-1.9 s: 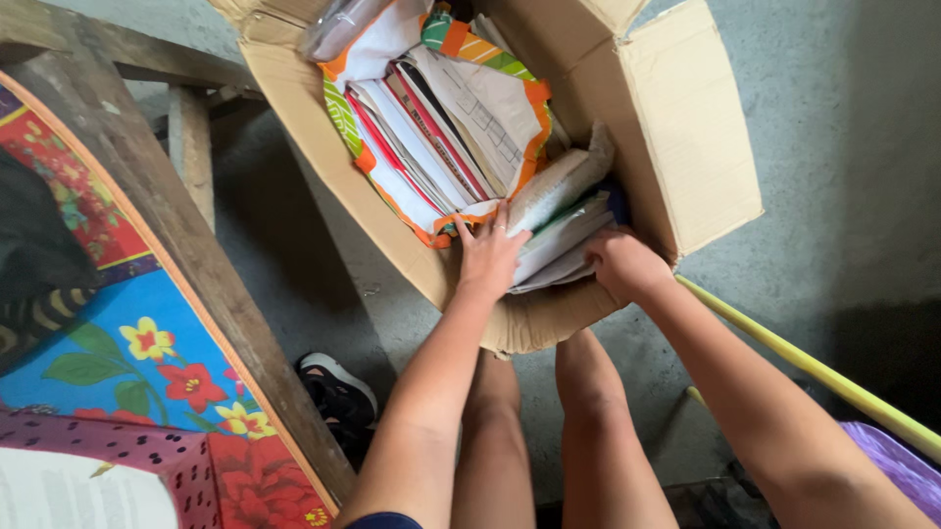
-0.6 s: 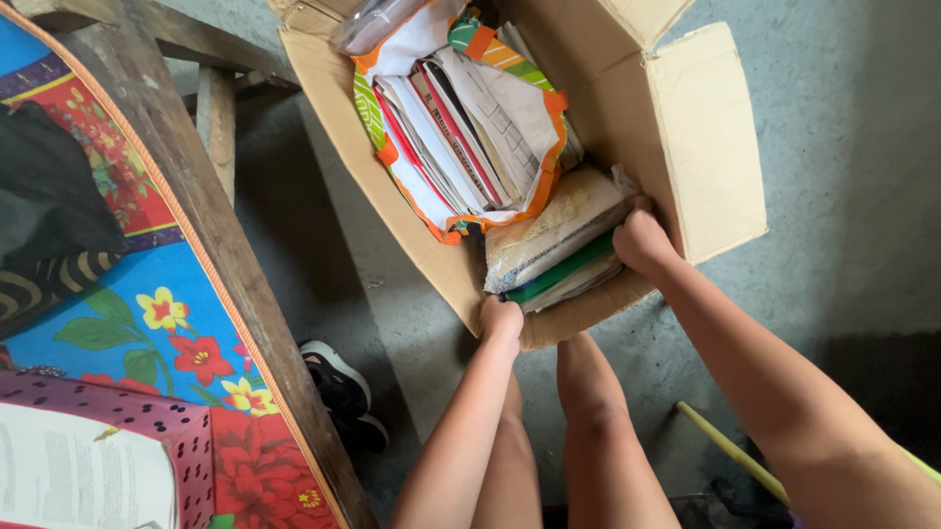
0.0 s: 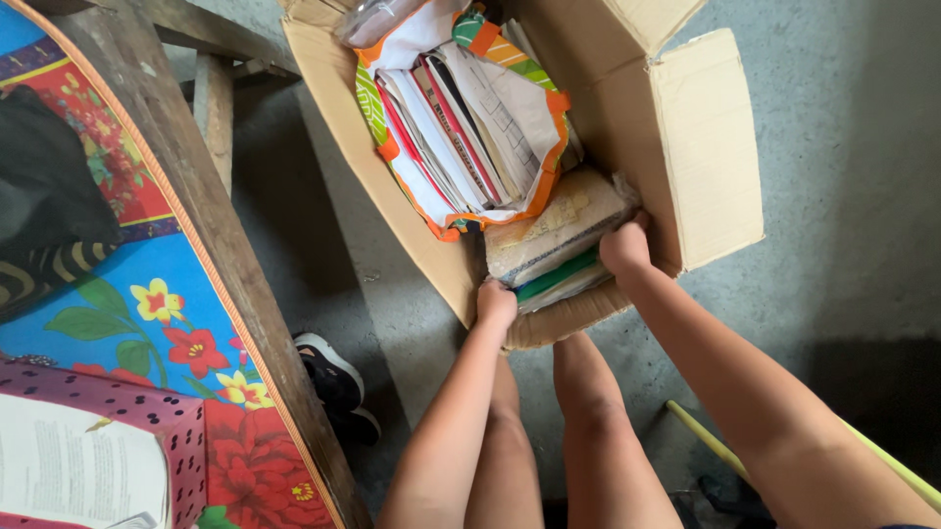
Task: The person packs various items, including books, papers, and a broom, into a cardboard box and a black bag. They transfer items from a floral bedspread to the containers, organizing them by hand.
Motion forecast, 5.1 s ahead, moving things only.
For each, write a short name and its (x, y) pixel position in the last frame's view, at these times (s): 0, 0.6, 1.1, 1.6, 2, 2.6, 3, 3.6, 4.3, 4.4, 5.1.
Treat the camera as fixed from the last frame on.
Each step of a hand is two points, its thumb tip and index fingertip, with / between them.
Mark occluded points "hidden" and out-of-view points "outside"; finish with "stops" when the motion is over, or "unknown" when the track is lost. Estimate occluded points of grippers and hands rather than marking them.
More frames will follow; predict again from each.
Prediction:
pink basket of papers: (77, 458) (77, 458) (77, 458) (77, 458) (77, 458) (77, 458) (77, 458) (77, 458) (116, 404) (117, 403) (240, 381)
blue bag of papers with green folder: (562, 278) (563, 274) (564, 274) (575, 277) (573, 273) (563, 288) (539, 334) stops
left hand: (503, 287)/(509, 281) (531, 290)/(498, 276) (509, 281)/(499, 278) (514, 295)/(517, 299) (528, 314)/(516, 308) (498, 295)/(494, 284) (388, 315)/(386, 299) (121, 489)/(57, 507) (152, 460)/(165, 455) (152, 456)/(168, 455) (247, 430)/(258, 435)
right hand: (611, 231)/(642, 208) (603, 245)/(610, 240) (600, 242)/(615, 236) (636, 236)/(647, 246) (625, 269)/(632, 241) (606, 284)/(606, 267) (547, 263)/(561, 265) (228, 366)/(240, 355) (159, 339)/(175, 315) (164, 338)/(169, 319) (305, 341)/(311, 332)

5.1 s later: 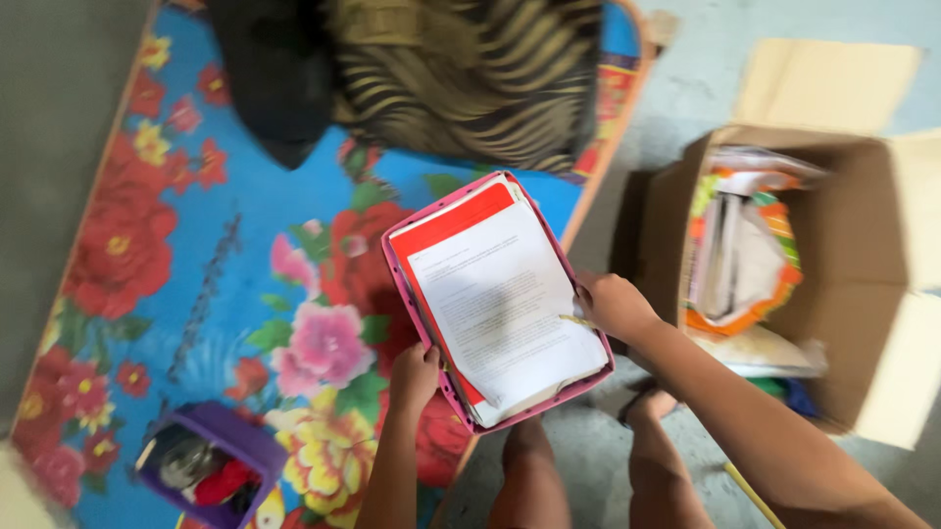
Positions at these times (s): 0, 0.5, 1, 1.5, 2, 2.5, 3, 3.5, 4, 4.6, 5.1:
pink basket of papers: (497, 300) (698, 302) (757, 280) (719, 253) (701, 266) (705, 262) (769, 269) stops
open cardboard box: (787, 279) (787, 279) (787, 279) (787, 279) (787, 279) (787, 279) (752, 270) (754, 262) (751, 267) (808, 305) (808, 305)
left hand: (435, 345)/(430, 355) (592, 308)/(581, 313) (663, 276)/(648, 280) (641, 270)/(633, 278) (623, 296)/(618, 297) (631, 282)/(622, 279) (642, 273)/(610, 236) (650, 267)/(639, 223) (626, 266)/(605, 241) (570, 289)/(578, 297) (602, 265)/(597, 245)
right hand: (579, 295)/(582, 292) (783, 338)/(782, 341) (828, 319)/(820, 325) (783, 291)/(778, 292) (751, 311)/(770, 295) (765, 303)/(766, 299) (844, 289)/(898, 262) (802, 278)/(806, 264) (789, 306)/(840, 280) (825, 389)/(828, 379) (854, 348)/(844, 343)

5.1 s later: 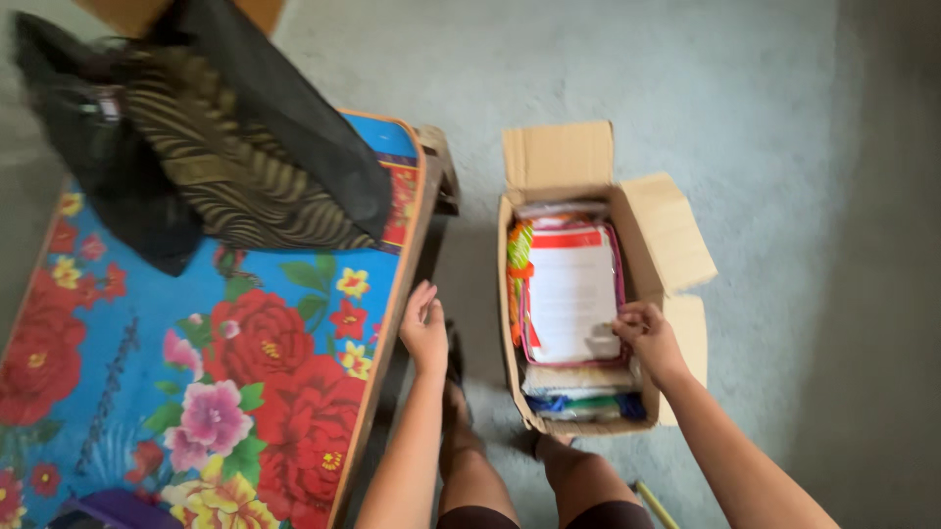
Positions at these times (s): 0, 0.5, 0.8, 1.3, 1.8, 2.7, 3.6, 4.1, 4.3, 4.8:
black tote bag with gold stripes: (257, 140) (257, 140) (257, 140) (280, 208) (355, 290) (272, 346) (297, 370) (248, 406) (244, 409) (248, 398)
black and white box with yellow-orange decoration: hidden hidden hidden hidden hidden outside outside (232, 402) (228, 420) (77, 499)
wooden stick with orange ends: hidden hidden hidden (339, 189) (339, 189) (339, 189) (339, 189) (410, 285) (412, 307) (382, 295)
left hand: (434, 299)/(429, 285) (313, 271)/(307, 250) (213, 255)/(205, 234) (235, 225)/(240, 222) (299, 332)/(294, 331) (72, 350)/(67, 333) (123, 431)/(133, 409) (173, 498)/(116, 441) (168, 505)/(94, 454) (156, 517)/(65, 446)
right hand: (619, 318)/(619, 317) (458, 222)/(465, 218) (329, 88)/(352, 56) (308, 276)/(329, 267) (258, 482)/(275, 467) (409, 341)/(382, 292) (373, 310)/(379, 295) (430, 290)/(422, 259) (424, 308)/(423, 275) (401, 299)/(406, 272)

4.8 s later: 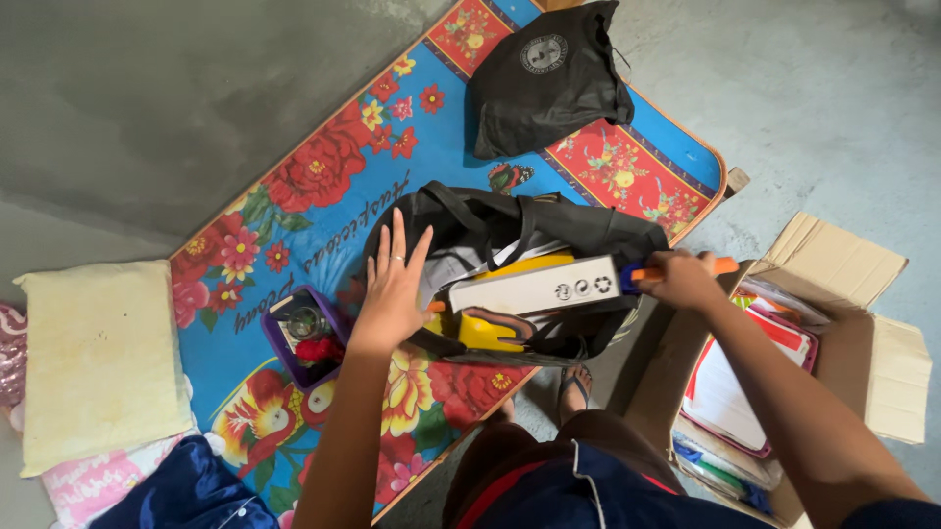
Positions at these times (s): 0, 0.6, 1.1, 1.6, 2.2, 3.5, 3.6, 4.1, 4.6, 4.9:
black tote bag with gold stripes: (507, 279) (505, 277) (505, 277) (508, 269) (501, 228) stops
black and white box with yellow-orange decoration: (535, 288) (590, 277) (670, 266) (706, 203) (846, 199) (863, 374) (842, 374) (788, 358) (840, 354) (895, 331)
wooden stick with orange ends: (635, 275) (635, 273) (683, 263) (583, 80) (680, 12) (808, 276) (791, 279) (773, 275) (816, 254) (845, 207)
left hand: (434, 319)/(431, 228) (420, 317)/(402, 214) (413, 332)/(401, 215) (432, 293)/(426, 214) (644, 240)/(631, 221) (718, 332)/(706, 331) (710, 338)/(697, 335) (683, 348)/(681, 342) (721, 342)/(702, 342) (730, 319)/(725, 327)
right hand: (639, 287)/(651, 269) (746, 290)/(756, 279) (845, 270)/(850, 288) (863, 278)/(857, 298) (894, 324)/(854, 355) (699, 455)/(712, 468) (693, 455)/(705, 464) (661, 436)/(674, 437) (701, 445)/(706, 445) (734, 436)/(736, 432)

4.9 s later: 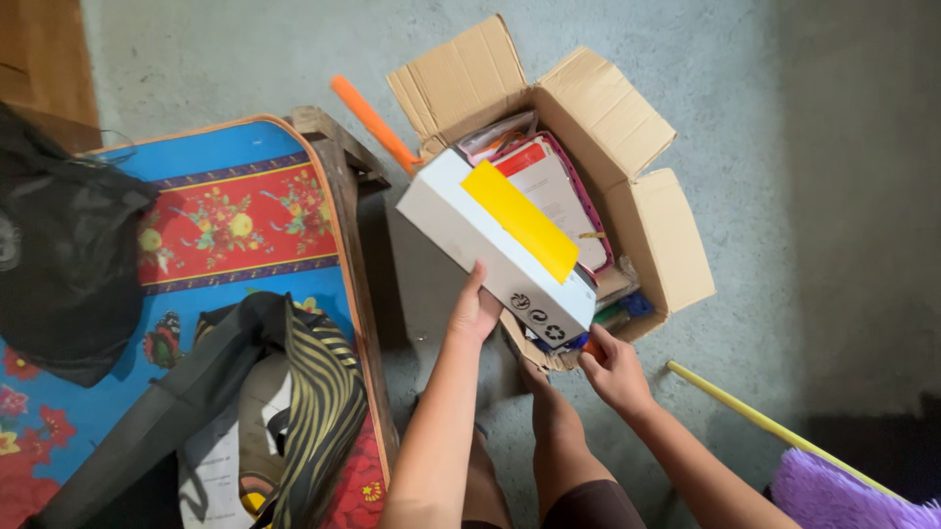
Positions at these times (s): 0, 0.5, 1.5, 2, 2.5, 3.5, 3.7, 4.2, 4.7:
black and white box with yellow-orange decoration: (498, 248) (377, 278) (241, 242) (173, 233) outside (76, 310) (81, 313) (104, 254) (134, 282)
wooden stick with orange ends: (376, 126) (221, 142) (443, 275) (405, 268) (375, 257) (492, 246) (524, 205) (499, 236) (614, 318)
left hand: (476, 264)/(498, 250) (382, 247)/(400, 221) (253, 187)/(278, 153) (197, 187)/(216, 158) (40, 244)/(46, 226) (109, 244)/(107, 233) (112, 248)/(111, 250) (161, 192)/(141, 214) (208, 196)/(159, 194)
right hand: (584, 355)/(585, 345) (523, 343)/(539, 329) (456, 297)/(470, 297) (450, 298)/(458, 292) (532, 310)/(536, 299) (663, 273)/(654, 262) (658, 229)/(662, 191) (475, 257)/(481, 197) (420, 241)/(423, 226)

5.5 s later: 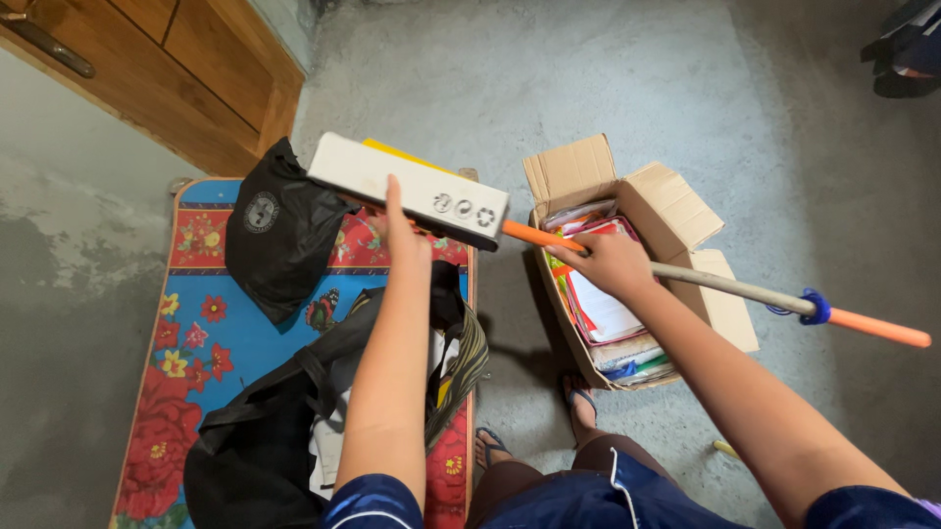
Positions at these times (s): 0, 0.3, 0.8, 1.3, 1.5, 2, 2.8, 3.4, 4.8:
black tote bag with gold stripes: (324, 404) (324, 404) (324, 404) (324, 404) (324, 404) (324, 404) (324, 404) (324, 404) (403, 381)
black and white box with yellow-orange decoration: (409, 191) (409, 216) (483, 245) (582, 279) (612, 277) (636, 244) stops
wooden stick with orange ends: (713, 282) (703, 280) (688, 238) (794, 218) (806, 218) (803, 203) (519, 163) (436, 236) (372, 275)
white paper with gold seal: (328, 448) (328, 448) (328, 448) (328, 448) (328, 448) (328, 448) (328, 448) (365, 437) (469, 356)
left hand: (390, 180)/(367, 182) (367, 210)/(395, 195) (442, 238)/(470, 230) (574, 283)/(539, 262) (612, 279)/(556, 266) (594, 282)/(577, 285) (433, 268)/(436, 256) (346, 417)/(355, 407) (358, 412)/(348, 399)
right hand: (552, 253)/(572, 248) (603, 227)/(615, 230) (703, 186)/(677, 208) (837, 201)/(816, 206) (849, 217)/(825, 222) (837, 204)/(814, 209) (602, 180)/(581, 188) (494, 237)/(485, 247) (475, 287)/(464, 270)

